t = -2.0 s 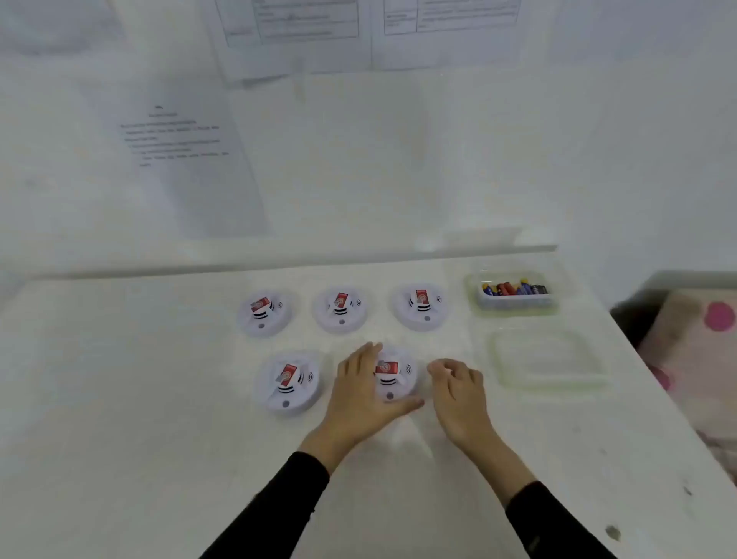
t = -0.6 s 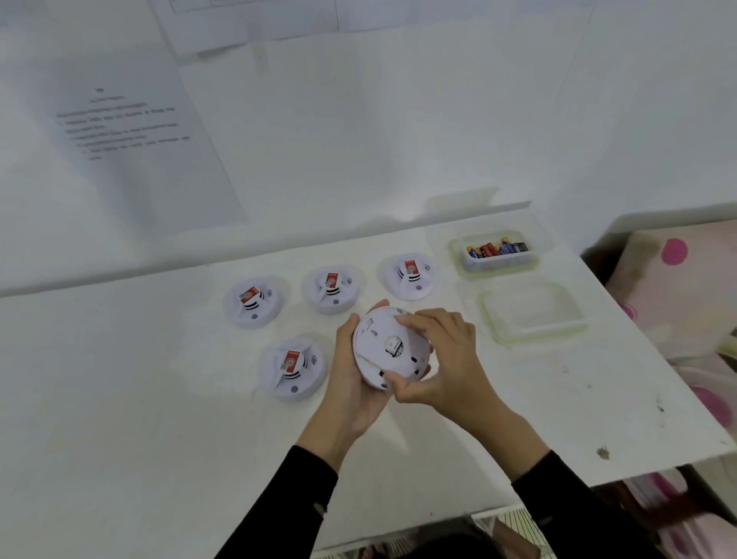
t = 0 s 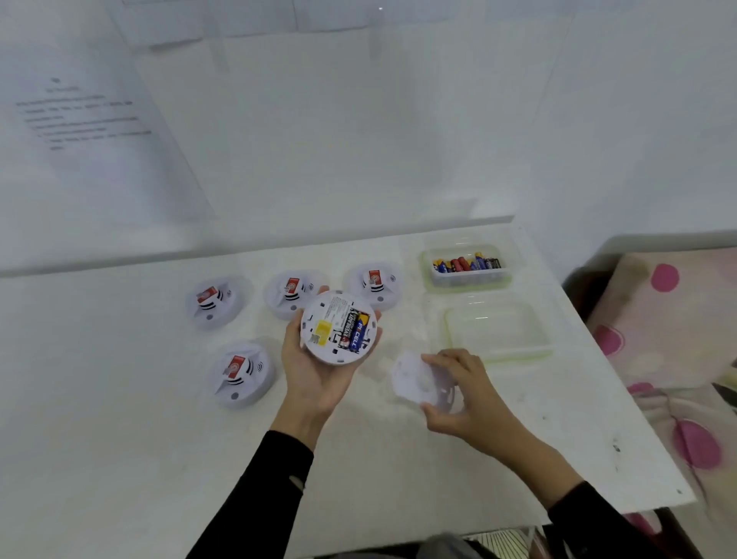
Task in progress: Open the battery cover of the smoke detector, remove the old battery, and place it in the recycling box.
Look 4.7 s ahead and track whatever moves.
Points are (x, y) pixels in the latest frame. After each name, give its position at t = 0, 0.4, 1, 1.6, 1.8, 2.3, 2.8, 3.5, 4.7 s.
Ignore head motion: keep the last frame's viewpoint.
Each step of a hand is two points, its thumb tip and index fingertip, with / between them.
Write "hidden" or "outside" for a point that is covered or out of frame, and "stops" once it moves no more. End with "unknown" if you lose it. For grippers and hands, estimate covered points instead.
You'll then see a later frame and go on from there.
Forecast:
round white smoke detector: (339, 327) (373, 332) (409, 317) (415, 310) (413, 309) (410, 312) (416, 311) (422, 306) (360, 335)
white plastic battery cover: (423, 380) (416, 396) (420, 392) (420, 392) (420, 392) (420, 392) (420, 392) (420, 392) (409, 393)
blue and yellow battery: (359, 332) (386, 335) (418, 324) (431, 318) (451, 296) (468, 340) stops
black battery: (349, 328) (381, 334) (415, 321) (422, 314) (420, 313) (416, 315) (423, 315) (437, 307) (480, 342)
left hand: (314, 308)/(341, 293) (337, 314)/(373, 297) (368, 293)/(405, 277) (381, 284)/(407, 274) (378, 286)/(407, 274) (369, 291)/(409, 279) (383, 286)/(402, 281) (382, 285)/(417, 280) (345, 323)/(352, 317)
right hand: (419, 411)/(418, 360) (414, 411)/(411, 365) (452, 316)/(431, 307) (440, 304)/(449, 308) (468, 284)/(470, 283) (479, 312)/(481, 317) (431, 333)/(434, 295) (435, 329)/(420, 309) (419, 423)/(408, 414)

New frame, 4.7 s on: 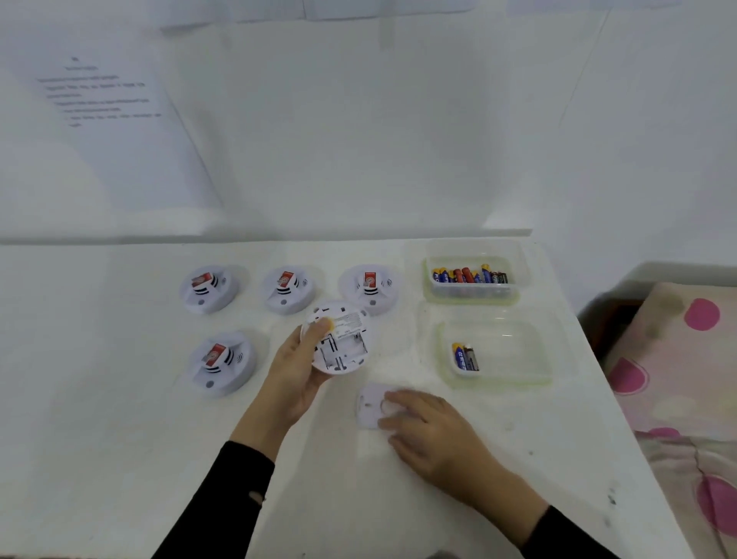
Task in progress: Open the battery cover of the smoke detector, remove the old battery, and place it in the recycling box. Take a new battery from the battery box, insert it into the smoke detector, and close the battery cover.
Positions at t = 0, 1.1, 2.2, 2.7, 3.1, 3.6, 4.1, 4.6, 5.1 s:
round white smoke detector: (337, 338) (343, 358) stops
round white smoke detector: (221, 362) (221, 362) (216, 365) (280, 374) (391, 372) (412, 349) (389, 330) (413, 331) (430, 335)
white plastic battery cover: (386, 406) (385, 370) (398, 377) stops
white plastic battery cover: hidden hidden hidden (279, 371) (390, 377) (468, 369) (439, 444) stops
black battery: hidden hidden hidden hidden hidden hidden (412, 328) (436, 333) (452, 339)
black battery: hidden hidden hidden hidden hidden hidden (400, 328) (425, 332) (441, 337)
left hand: (328, 323)/(337, 318) (335, 334)/(332, 333) (227, 375)/(215, 334) (263, 351)/(323, 343) (355, 329)/(408, 335) (387, 325)/(423, 316) (355, 305)/(407, 296) (387, 298)/(420, 291) (403, 297)/(431, 292)
right hand: (393, 438)/(383, 427) (392, 388)/(392, 350) (246, 368)/(243, 330) (270, 393)/(302, 335) (378, 405)/(401, 339) (457, 399)/(479, 336) (434, 470)/(429, 432) (463, 327)/(447, 314) (466, 319)/(459, 319)

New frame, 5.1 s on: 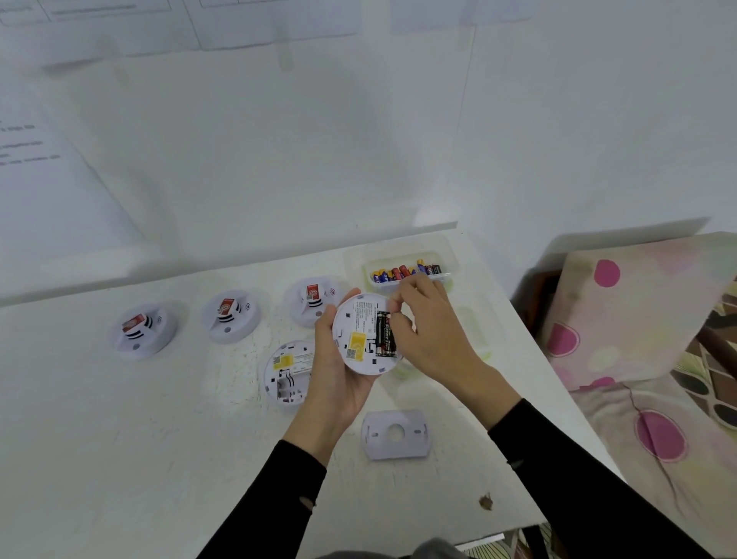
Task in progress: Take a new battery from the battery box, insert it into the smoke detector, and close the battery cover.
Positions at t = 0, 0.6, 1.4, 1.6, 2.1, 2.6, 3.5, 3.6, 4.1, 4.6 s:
round white smoke detector: (370, 333) (354, 331) (364, 332) (368, 332) (356, 328) (356, 330) (321, 356) (308, 365) (165, 410) (141, 421)
white plastic battery cover: (395, 435) (395, 435) (395, 435) (395, 435) (395, 435) (395, 435) (392, 439) (381, 442) (228, 457) (201, 415)
black battery: (390, 333) (435, 345) hidden hidden hidden (426, 347) stops
black battery: (381, 333) (365, 330) (375, 330) (378, 329) (369, 323) (443, 345) (436, 344) stops
left hand: (339, 303)/(366, 294) (324, 308)/(354, 296) (331, 304)/(363, 295) (335, 303)/(366, 297) (328, 307)/(366, 301) (330, 307)/(364, 300) (295, 337)/(320, 320) (279, 347)/(301, 327) (129, 392)/(162, 379) (135, 387)/(140, 397)
right hand: (399, 312)/(394, 314) (429, 331)/(431, 329) (382, 347)/(383, 325) (378, 357)/(381, 320) (388, 343)/(366, 327) (440, 329)/(452, 342) (388, 462)/(380, 428) (377, 465)/(368, 428) (220, 487)/(214, 444) (189, 438)/(190, 393)

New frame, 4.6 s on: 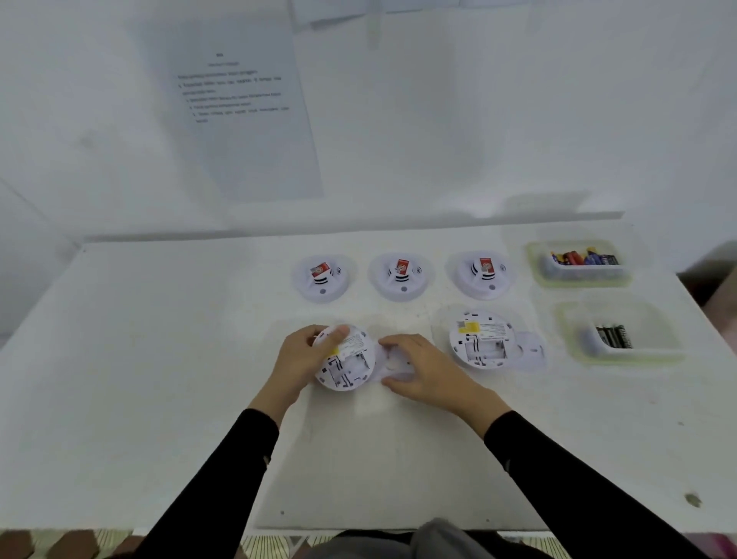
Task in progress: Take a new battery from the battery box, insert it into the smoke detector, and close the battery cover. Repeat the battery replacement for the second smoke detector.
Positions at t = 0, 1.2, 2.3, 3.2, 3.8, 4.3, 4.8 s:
round white smoke detector: (321, 278) (322, 276) (481, 315) (573, 340) (526, 314) (552, 312) (585, 313)
white plastic battery cover: hidden hidden (495, 310) (606, 342) (605, 397) (586, 412) (586, 412)
blue and yellow battery: hidden hidden hidden hidden (592, 319) (623, 320) (647, 320)
blue and yellow battery: hidden hidden hidden hidden (577, 317) (605, 317) (637, 317)
left hand: (345, 327)/(342, 336) (335, 287)/(299, 264) (441, 267)/(491, 269) (561, 295)/(598, 300) (508, 291)/(550, 278) (534, 285)/(583, 275) (579, 278)/(601, 268)
right hand: (386, 380)/(382, 340) (369, 280)/(358, 272) (481, 334)/(497, 275) (598, 369)/(599, 308) (607, 426)/(597, 368) (654, 343)/(628, 329) (660, 315)/(626, 299)

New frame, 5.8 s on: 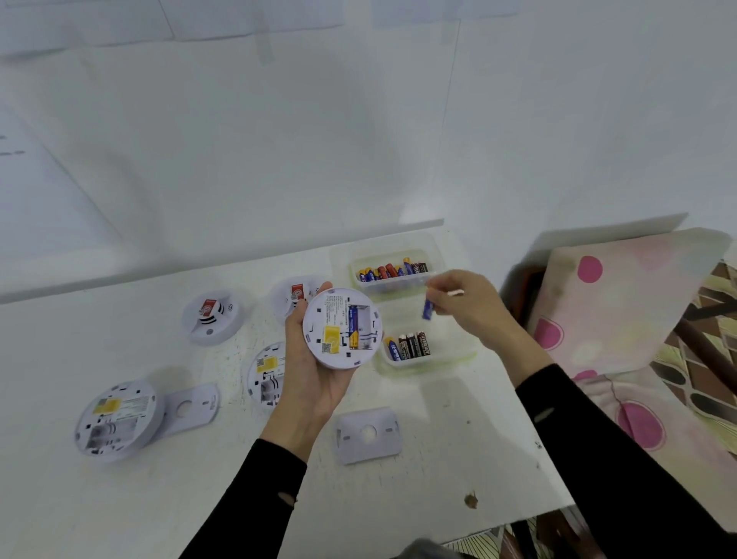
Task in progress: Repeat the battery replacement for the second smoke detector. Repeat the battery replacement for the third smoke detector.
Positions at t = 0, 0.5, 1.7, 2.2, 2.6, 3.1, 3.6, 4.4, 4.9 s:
round white smoke detector: (342, 328) (338, 325) (346, 325) (343, 325) (317, 326) (266, 356) (100, 321) (88, 345) (95, 342)
white plastic battery cover: (368, 435) (368, 435) (368, 435) (368, 435) (368, 435) (352, 432) (175, 351) (141, 340) (142, 340)
blue and yellow battery: (428, 307) (432, 343) stops
blue and yellow battery: (354, 326) (350, 323) (372, 317) (448, 342) (441, 341) stops
left hand: (309, 302)/(337, 290) (307, 297)/(334, 284) (315, 297)/(349, 290) (316, 300)/(343, 289) (280, 302)/(324, 290) (258, 348)/(278, 320) (69, 318)/(104, 311) (55, 322)/(76, 332) (61, 321)/(76, 330)
right hand: (429, 291)/(428, 285) (413, 296)/(403, 292) (379, 311)/(364, 294) (442, 330)/(448, 340) (363, 398)/(359, 390) (353, 458)/(338, 424) (160, 379)/(161, 341) (123, 357)/(128, 327) (177, 348)/(196, 286)

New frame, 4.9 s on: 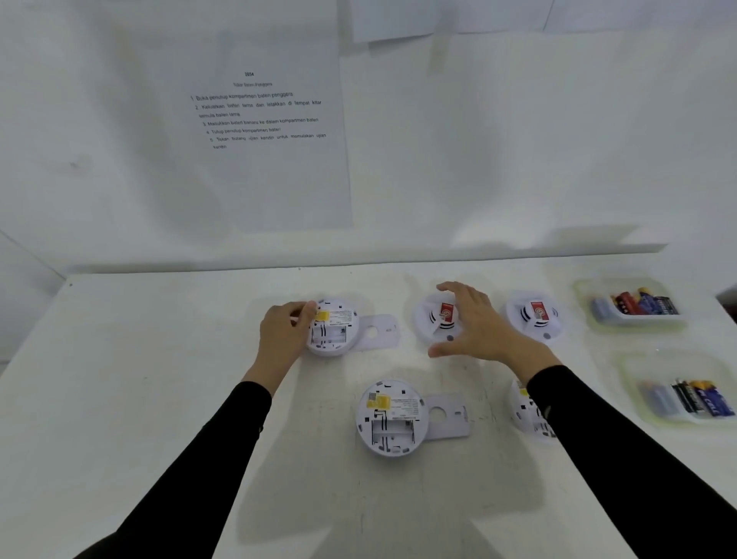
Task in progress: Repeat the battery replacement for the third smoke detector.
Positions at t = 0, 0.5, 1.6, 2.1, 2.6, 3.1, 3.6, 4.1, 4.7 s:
round white smoke detector: (443, 318) (455, 323) (645, 389) (590, 397) (622, 403) (624, 394) (613, 375) (626, 375) (630, 380)
white plastic battery cover: hidden hidden (733, 416) (684, 500) (677, 504) stops
black battery: hidden hidden hidden (641, 412) (680, 420) (710, 421) (730, 365) (715, 395) hidden
black battery: hidden hidden hidden (629, 409) (666, 416) (666, 407) (650, 385) (666, 385) (712, 402)
left hand: (311, 302)/(312, 311) (465, 295)/(443, 289) (656, 361)/(676, 356) (589, 385)/(626, 363) (638, 379)/(657, 368) (648, 373)/(638, 356) (632, 352)/(625, 339) (635, 351)/(645, 336) (641, 354)/(642, 343)
right hand: (429, 351)/(438, 288) (450, 358)/(457, 283) (723, 449)/(699, 372) (686, 531)/(659, 467) outside/(713, 411) outside/(704, 395) outside (701, 378)/(693, 382) (717, 421)/(708, 381)

